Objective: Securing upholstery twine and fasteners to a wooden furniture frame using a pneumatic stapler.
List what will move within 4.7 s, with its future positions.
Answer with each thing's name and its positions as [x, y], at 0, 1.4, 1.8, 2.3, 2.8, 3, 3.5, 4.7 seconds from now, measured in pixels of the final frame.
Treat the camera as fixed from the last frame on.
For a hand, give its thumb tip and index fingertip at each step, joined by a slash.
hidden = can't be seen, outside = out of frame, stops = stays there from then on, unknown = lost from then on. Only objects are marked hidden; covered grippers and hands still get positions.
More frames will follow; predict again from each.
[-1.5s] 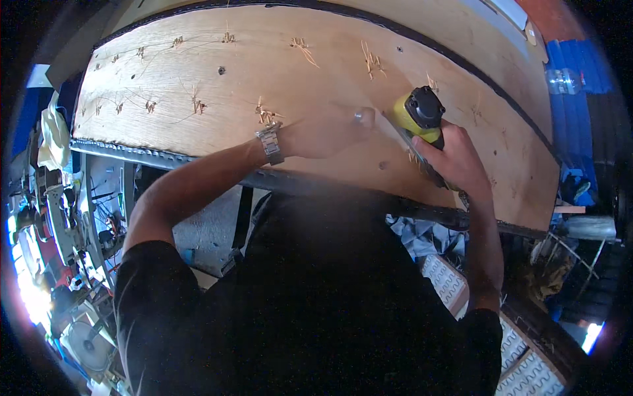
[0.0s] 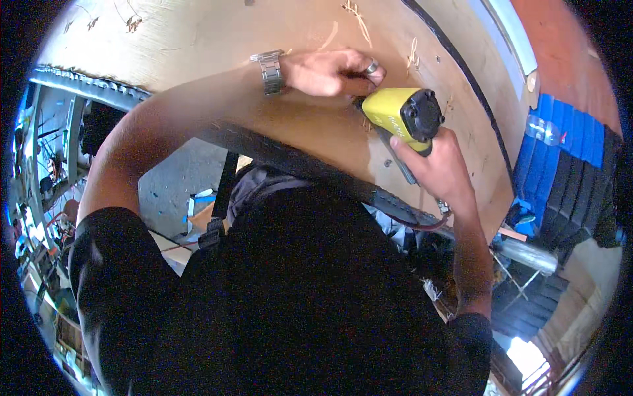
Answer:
yellow-green pneumatic stapler: [401, 119] [27, 206] hidden hidden [27, 152] [26, 161] hidden [428, 343]
strip of staples: hidden hidden [31, 187] [31, 187] hidden hidden hidden [348, 286]
red air hose: [427, 227] [121, 279] [59, 216] hidden [41, 217] [43, 226] [50, 249] [278, 275]
tan twine strand: [368, 104] hidden hidden hidden hidden hidden hidden [378, 141]
left hand: [376, 92]/[363, 94] [52, 267]/[67, 245] unknown

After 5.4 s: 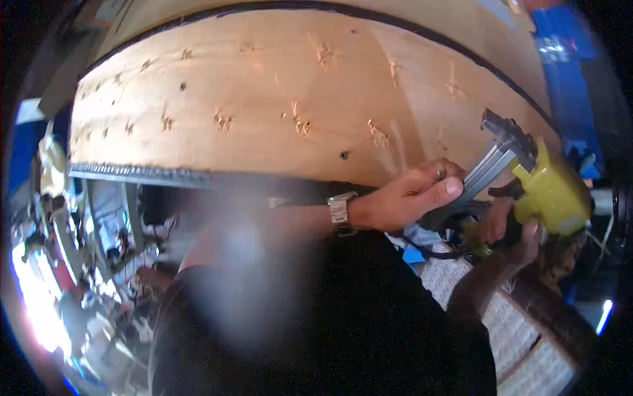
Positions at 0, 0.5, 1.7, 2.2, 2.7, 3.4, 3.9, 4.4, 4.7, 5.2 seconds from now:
yellow-green pneumatic stapler: [529, 188] [496, 161] [393, 137] [335, 112] [336, 111] [335, 120] [383, 115] [390, 117] [388, 122] [345, 82]
red air hose: [435, 254] hidden hidden hidden hidden [380, 219] [398, 231] [387, 226] [380, 222] [366, 215]
tan twine strand: [377, 134] [305, 125] [293, 118] [285, 114] [292, 116] [298, 130] [302, 126] stops
tan twine strand: [323, 51] [323, 51] [323, 51] [323, 51] [323, 51] [323, 51] [313, 51] [302, 51] [288, 56] [286, 65]
left hand: [452, 190]/[458, 188] [296, 124]/[305, 109] [289, 84]/[283, 87] [297, 83]/[288, 89] [301, 90]/[295, 93] [305, 167]/[306, 155] [235, 100]/[242, 89] [260, 56]/[262, 50] [267, 71]/[265, 76] [279, 102]/[275, 98]
right hand: [535, 224]/[497, 229] [492, 181]/[485, 177] [382, 158]/[396, 152] [330, 139]/[346, 130] [330, 137]/[342, 126] [331, 146]/[344, 139] [376, 136]/[379, 130] [381, 136]/[394, 132] [378, 139]/[392, 137] [332, 97]/[344, 98]

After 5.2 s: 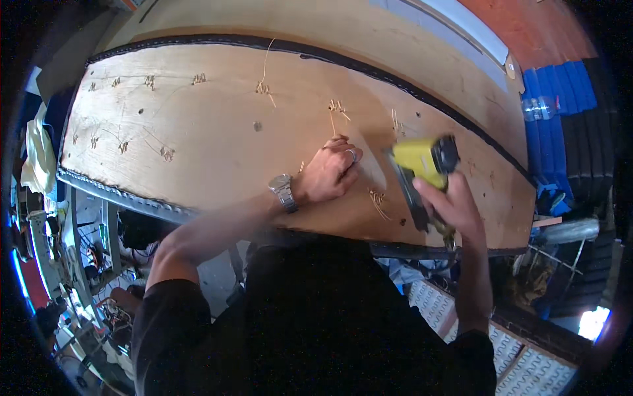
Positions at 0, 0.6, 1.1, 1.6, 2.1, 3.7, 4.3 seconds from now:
yellow-green pneumatic stapler: [423, 168] [375, 133] [395, 122] [374, 130] [417, 165] [352, 167] [343, 170]
red air hose: [432, 271] [423, 243] [418, 243] [415, 244] [422, 268] [398, 256] [391, 259]
tan twine strand: [308, 179] [308, 179] [308, 179] [308, 179] [319, 183] [301, 163] [303, 171]
left hand: [354, 167]/[350, 163] [355, 176]/[352, 173] [339, 135]/[339, 132] [336, 113]/[338, 105] [307, 190]/[322, 178] [299, 153]/[290, 158] [311, 154]/[309, 159]
right hand: [416, 181]/[417, 180] [369, 150]/[377, 150] [382, 140]/[387, 146] [371, 147]/[378, 150] [408, 178]/[411, 182] [349, 197]/[355, 188] [341, 195]/[345, 180]

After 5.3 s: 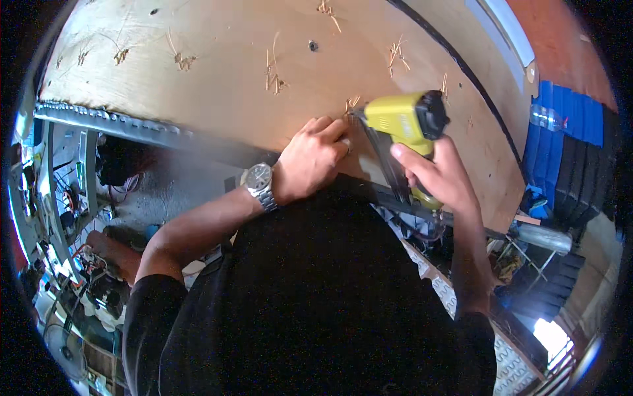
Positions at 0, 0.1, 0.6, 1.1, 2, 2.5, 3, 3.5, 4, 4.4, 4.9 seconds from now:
yellow-green pneumatic stapler: [404, 127] [434, 126] [437, 126] [438, 122] [434, 118] [436, 116] [433, 110] [430, 115] stops
red air hose: [425, 241] [434, 241] [439, 235] [442, 231] [437, 233] [438, 232] hidden hidden hidden hidden hidden
tan twine strand: [326, 11] [326, 11] [328, 11] [338, 3] [323, 10] [341, 11] [324, 13] [322, 9] [334, 8] stops
left hand: [339, 161]/[351, 147] [340, 149]/[350, 136] [328, 10]/[322, 9] [341, 9]/[331, 24] outside [338, 14]/[338, 15] [306, 19]/[308, 7] outside [310, 16]/[312, 7] [326, 11]/[324, 12] [353, 36]/[337, 40]
right hand: [400, 150]/[401, 148] [421, 145]/[421, 146] [430, 141]/[434, 133] [432, 136]/[434, 130] [430, 130]/[433, 122] stops

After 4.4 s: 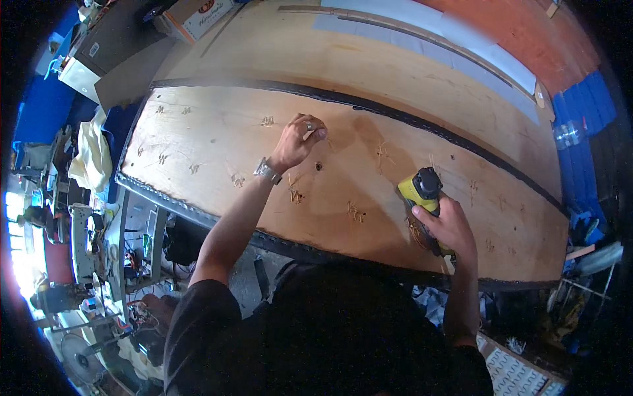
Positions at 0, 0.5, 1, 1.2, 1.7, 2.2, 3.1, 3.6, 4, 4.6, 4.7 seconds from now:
yellow-green pneumatic stapler: [419, 195] [424, 193] [421, 188] [421, 189] [357, 148] [357, 147] [365, 145] [388, 175] [387, 175] [391, 177] [393, 176]
red air hose: hidden hidden hidden [456, 289] [408, 248] [400, 246] [393, 255] [417, 279] stops
tan twine strand: [295, 192] [295, 192] [295, 192] [295, 192] [295, 192] [295, 192] [295, 192] [309, 188] [320, 200] [290, 183] [292, 189]
left hand: [325, 133]/[325, 134] [343, 151]/[335, 155] [346, 154]/[338, 163] [348, 172]/[342, 176] [353, 186]/[352, 186] [355, 185]/[352, 186] [317, 136]/[322, 122] [303, 204]/[311, 189] [310, 202]/[314, 198] [300, 212]/[289, 213] [293, 199]/[283, 207]
right hand: [416, 210]/[424, 198] [419, 208]/[425, 198] [419, 202]/[427, 198] [416, 200]/[423, 204] [355, 163]/[369, 170] [354, 163]/[366, 167] [360, 160]/[371, 169] [380, 191]/[392, 195] [380, 191]/[393, 194] [384, 193]/[396, 190] [387, 187]/[397, 190]

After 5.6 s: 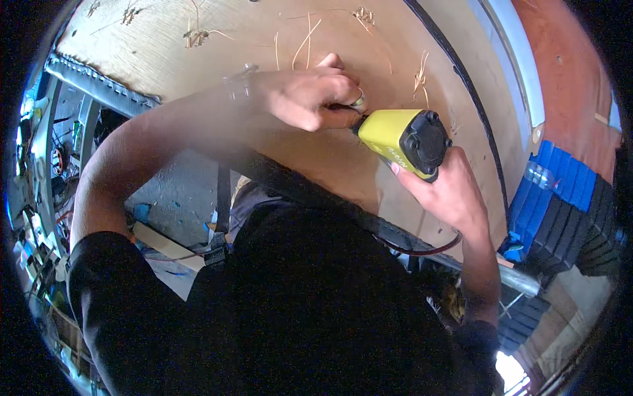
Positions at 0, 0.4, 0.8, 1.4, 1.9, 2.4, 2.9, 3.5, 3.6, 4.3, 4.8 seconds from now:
yellow-green pneumatic stapler: [404, 142] [423, 144] [401, 149] [443, 150] [443, 145] [441, 147] [441, 146] [449, 139] [454, 119] [403, 59] [412, 49]
red air hose: [427, 252] [420, 258] [418, 260] [429, 261] [433, 258] [437, 257] [439, 257] [441, 257] [446, 255] [438, 228] [441, 229]
tan twine strand: [356, 114] [363, 135] [358, 124] [367, 148] stops
tan twine strand: [364, 18] [364, 18] [364, 18] [353, 16] [361, 14] [345, 13] [365, 11] [363, 22] [361, 22] [359, 21] [361, 15]
left hand: [347, 121]/[335, 119] [342, 128]/[339, 123] [349, 178]/[359, 165] [346, 26]/[368, 5] [347, 18]/[337, 10] [309, 12]/[309, 8] outside/[361, 2] [370, 94]/[377, 89] [365, 103]/[373, 94] [370, 101]/[379, 92] [354, 9]/[358, 2]
right hand: [402, 173]/[401, 152] [408, 170]/[406, 153] [394, 173]/[396, 160] [432, 165]/[434, 158] [432, 164]/[434, 155] [433, 165]/[434, 155] [433, 164]/[434, 156] [441, 152]/[439, 158] [444, 131]/[442, 140] [398, 79]/[404, 75] [405, 68]/[411, 81]

